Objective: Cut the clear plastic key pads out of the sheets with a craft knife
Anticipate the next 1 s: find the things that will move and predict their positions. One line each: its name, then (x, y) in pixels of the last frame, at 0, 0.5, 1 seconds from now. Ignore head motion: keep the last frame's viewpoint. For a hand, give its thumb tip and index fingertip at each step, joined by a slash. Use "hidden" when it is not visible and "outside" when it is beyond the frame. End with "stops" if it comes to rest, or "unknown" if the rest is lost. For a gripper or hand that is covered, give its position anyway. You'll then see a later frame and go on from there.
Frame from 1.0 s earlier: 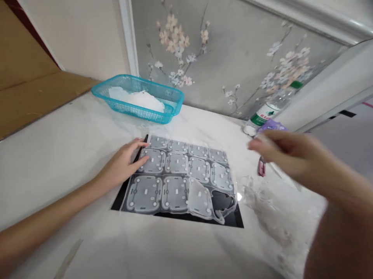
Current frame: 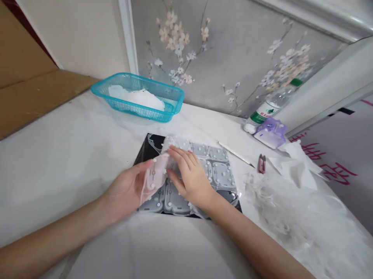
left hand: (158, 164)/(162, 161) (161, 163)/(167, 163) (159, 160)/(160, 147)
right hand: (168, 170)/(166, 152) (176, 171)/(167, 164) (172, 182)/(163, 171)

